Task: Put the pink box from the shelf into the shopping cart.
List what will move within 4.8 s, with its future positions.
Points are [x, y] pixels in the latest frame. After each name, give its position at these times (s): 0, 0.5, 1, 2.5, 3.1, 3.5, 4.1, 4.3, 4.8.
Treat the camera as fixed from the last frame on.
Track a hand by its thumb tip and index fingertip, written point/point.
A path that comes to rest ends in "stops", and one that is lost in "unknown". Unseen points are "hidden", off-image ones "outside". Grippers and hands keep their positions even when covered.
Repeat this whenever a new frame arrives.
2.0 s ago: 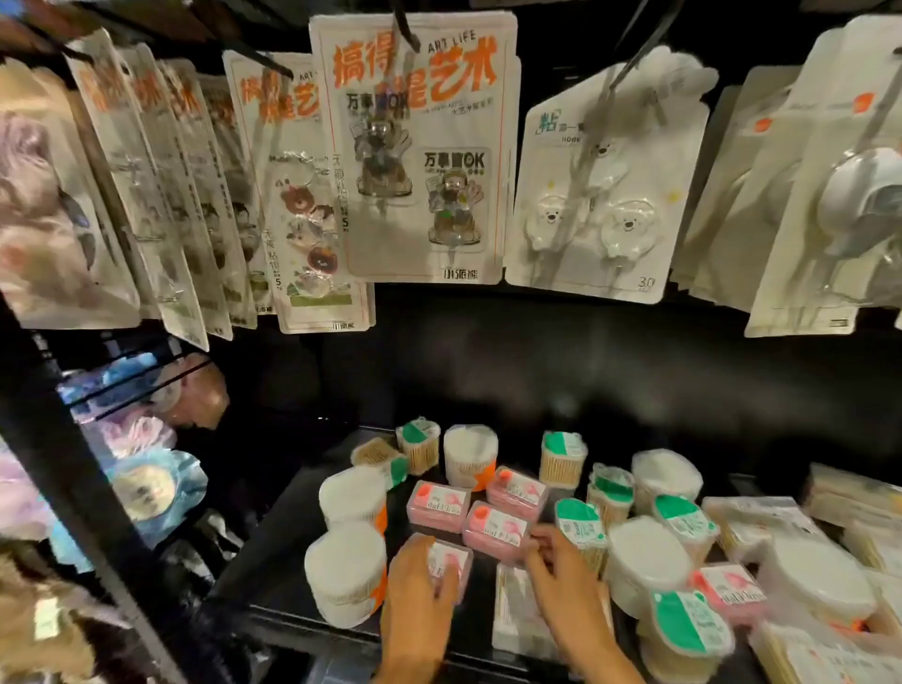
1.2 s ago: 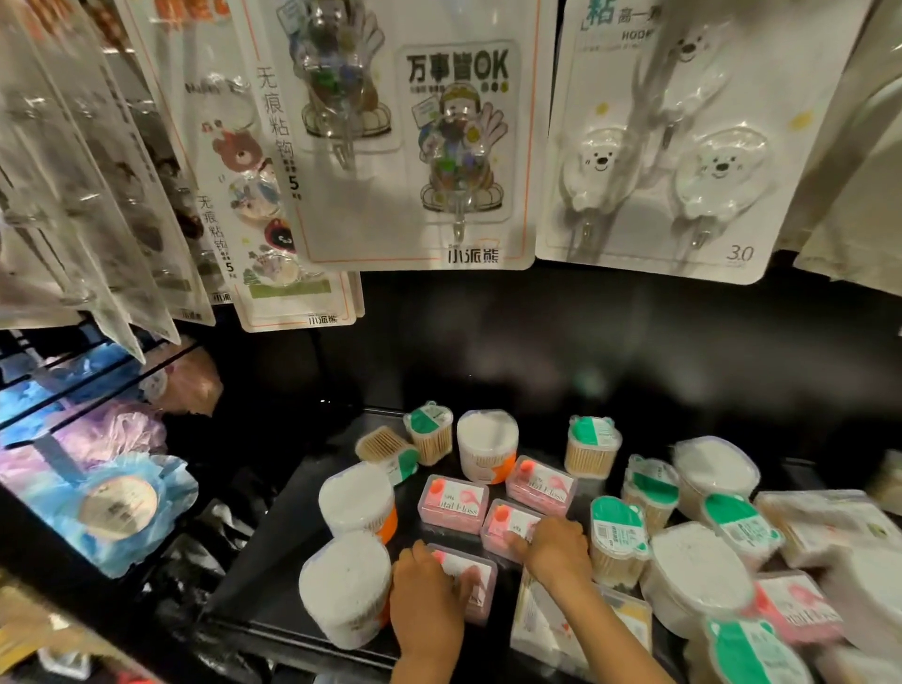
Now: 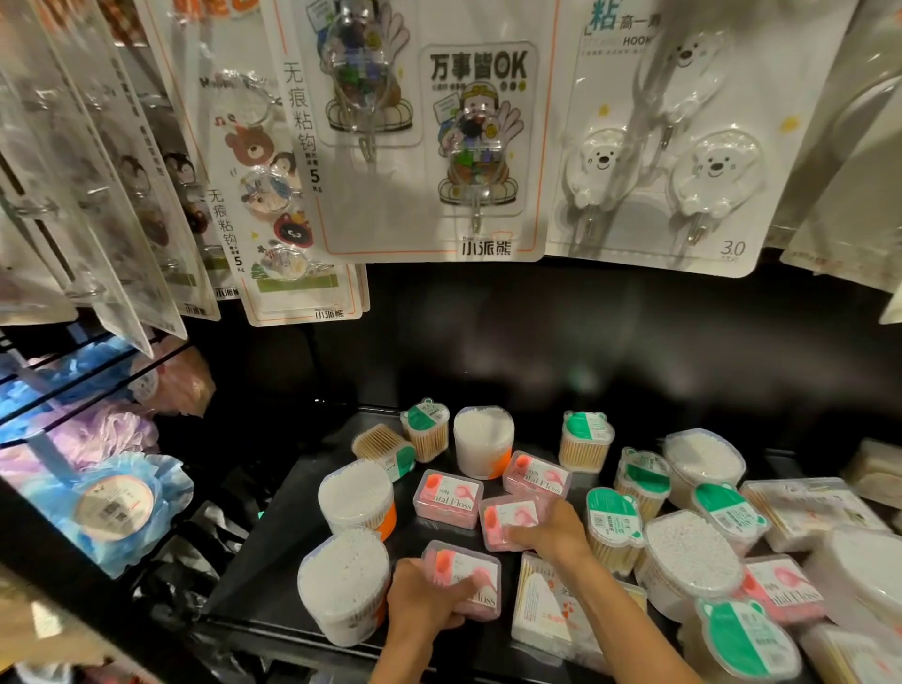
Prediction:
pink dental floss box: [462, 578] [463, 522] [570, 537] hidden hidden hidden hidden hidden hidden
pink dental floss box: [513, 522] [535, 478] [735, 567] hidden hidden hidden hidden hidden hidden
left hand: [489, 577]/[451, 573] [479, 534]/[465, 514] [583, 555]/[573, 516] unknown
right hand: [499, 536]/[524, 513] [527, 477]/[542, 458] [717, 560]/[729, 540] unknown

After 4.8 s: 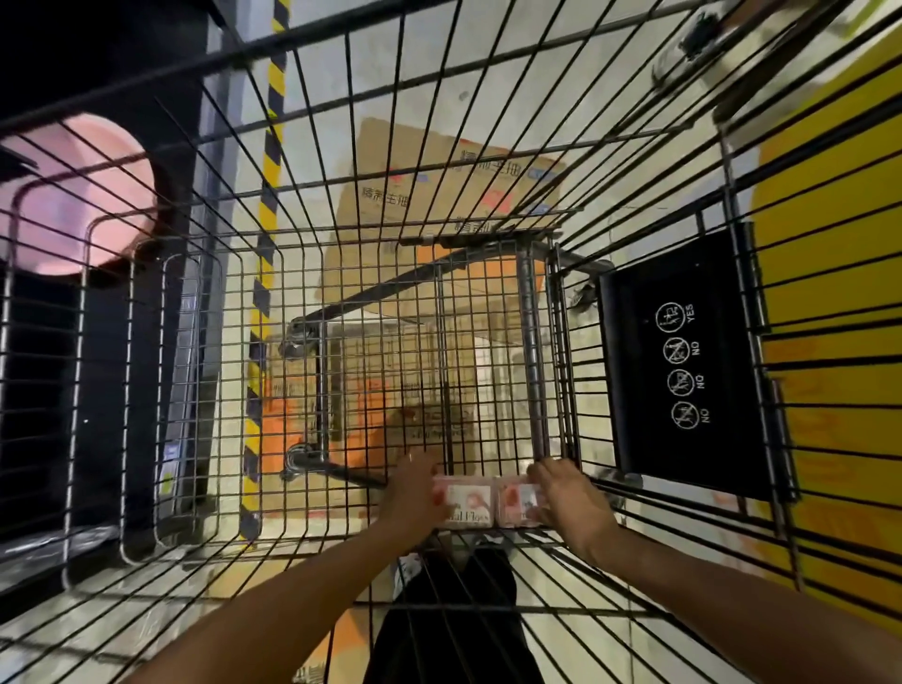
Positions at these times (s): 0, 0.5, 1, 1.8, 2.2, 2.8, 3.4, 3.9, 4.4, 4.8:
left hand: [448, 502]/[440, 468] [408, 421]/[406, 412] unknown
right hand: [527, 503]/[522, 466] [506, 452]/[507, 420] unknown

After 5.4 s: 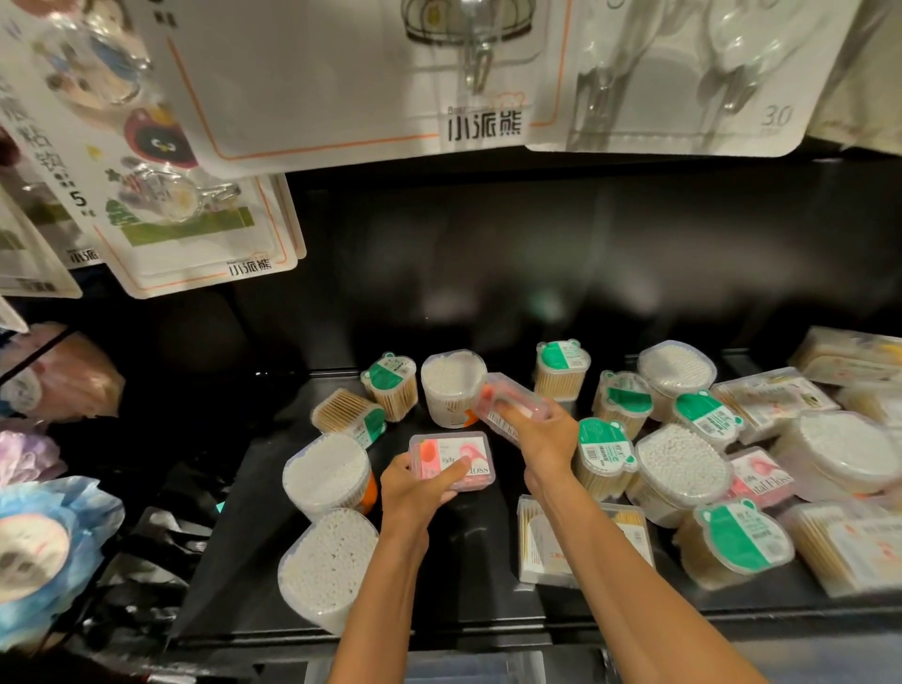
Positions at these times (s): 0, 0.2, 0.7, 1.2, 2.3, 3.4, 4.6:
pink dental floss box: [451, 461] [445, 451] [676, 491] outside hidden outside outside
pink dental floss box: [513, 408] [522, 387] [823, 508] hidden hidden outside outside
left hand: [468, 462]/[443, 453] [461, 452]/[437, 439] [689, 496]/[657, 459] outside unknown
right hand: [490, 395]/[516, 397] [510, 378]/[523, 381] [811, 511]/[788, 472] unknown

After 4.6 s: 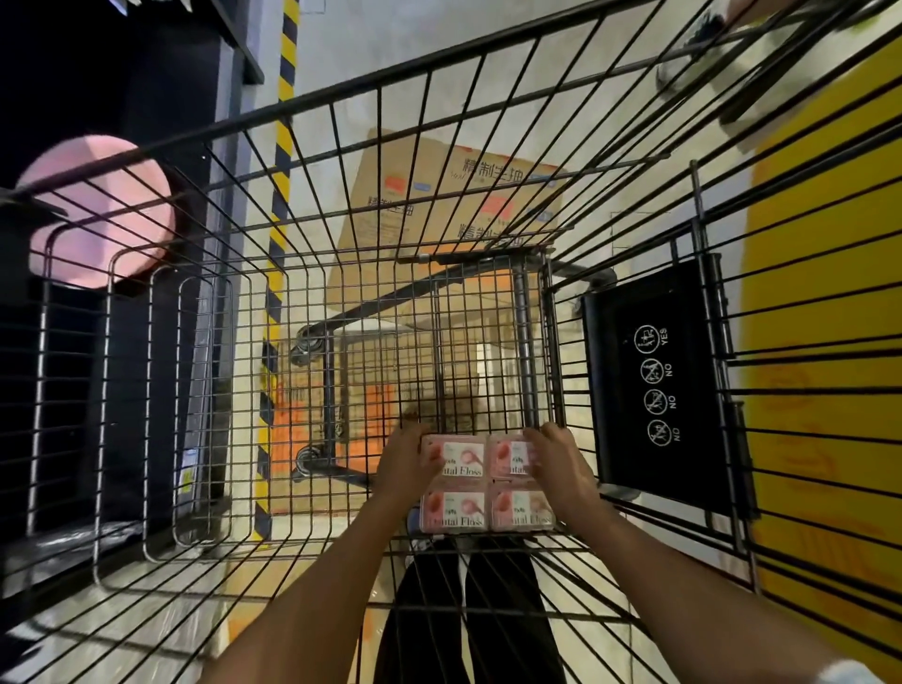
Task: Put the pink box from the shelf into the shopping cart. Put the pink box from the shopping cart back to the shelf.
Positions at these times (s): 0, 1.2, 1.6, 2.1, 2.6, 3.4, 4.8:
left hand: [441, 458]/[431, 426] outside unknown
right hand: [539, 459]/[527, 434] outside unknown

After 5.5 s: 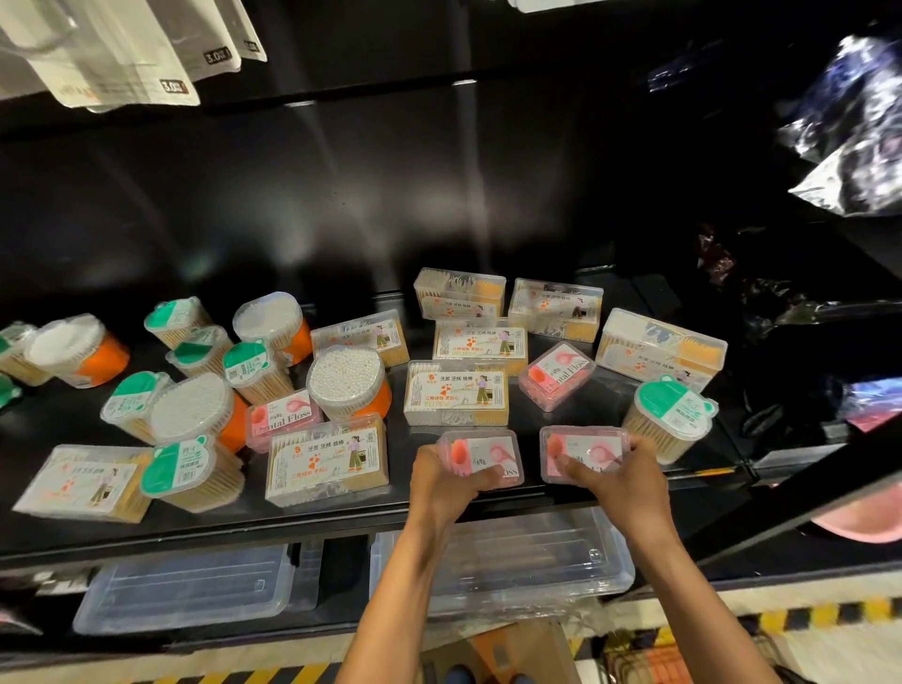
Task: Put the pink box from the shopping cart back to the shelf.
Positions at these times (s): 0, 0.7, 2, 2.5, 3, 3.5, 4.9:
pink dental floss box: [481, 457] [498, 492] outside outside outside outside hidden
pink dental floss box: [584, 454] [620, 546] hidden outside outside outside hidden
left hand: [500, 475]/[485, 453] [510, 520]/[501, 481] outside outside outside outside unknown
right hand: [562, 460]/[601, 441] [597, 544]/[628, 523] unknown

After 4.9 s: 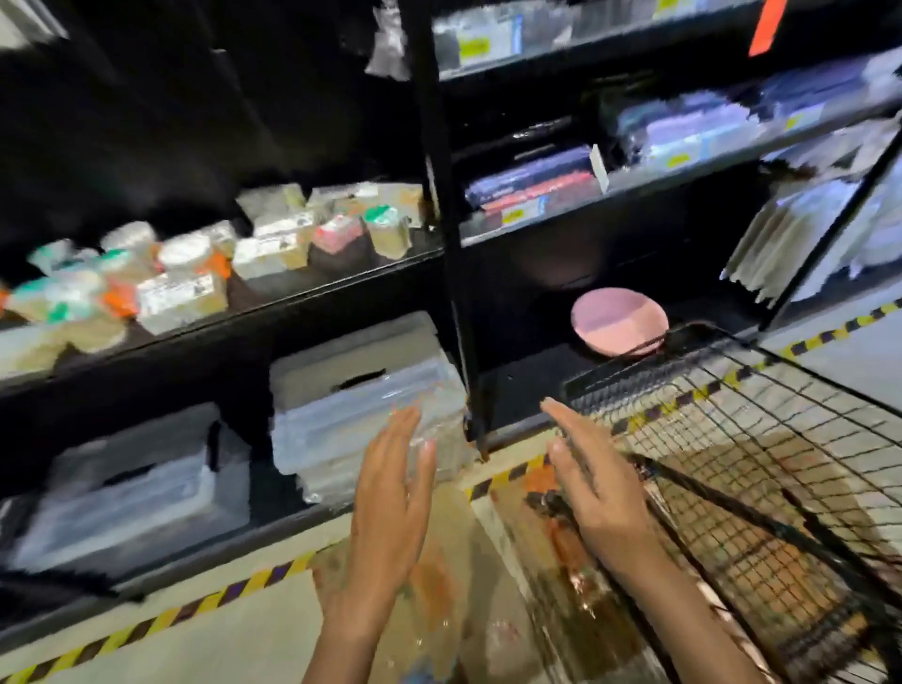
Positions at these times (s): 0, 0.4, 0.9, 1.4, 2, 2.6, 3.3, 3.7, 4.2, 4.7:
pink dental floss box: [337, 233] [337, 233] [337, 233] [337, 233] [344, 243] [343, 259] [330, 257] [243, 218] [203, 237] [202, 241]
left hand: [431, 443]/[420, 405] [149, 488]/[158, 450] [111, 416]/[108, 391] [216, 270]/[228, 268] [278, 298]/[286, 294] [275, 296]/[284, 293] [267, 297]/[276, 296] [130, 260]/[135, 263] [170, 300]/[131, 303] [151, 279]/[131, 302]
right hand: [550, 441]/[538, 403] [278, 440]/[283, 414] [206, 373]/[214, 349] [280, 237]/[286, 224] [329, 242]/[355, 235] [313, 251]/[359, 259] [315, 253]/[340, 250] [230, 214]/[249, 205] [189, 232]/[211, 222] [191, 235]/[205, 227]

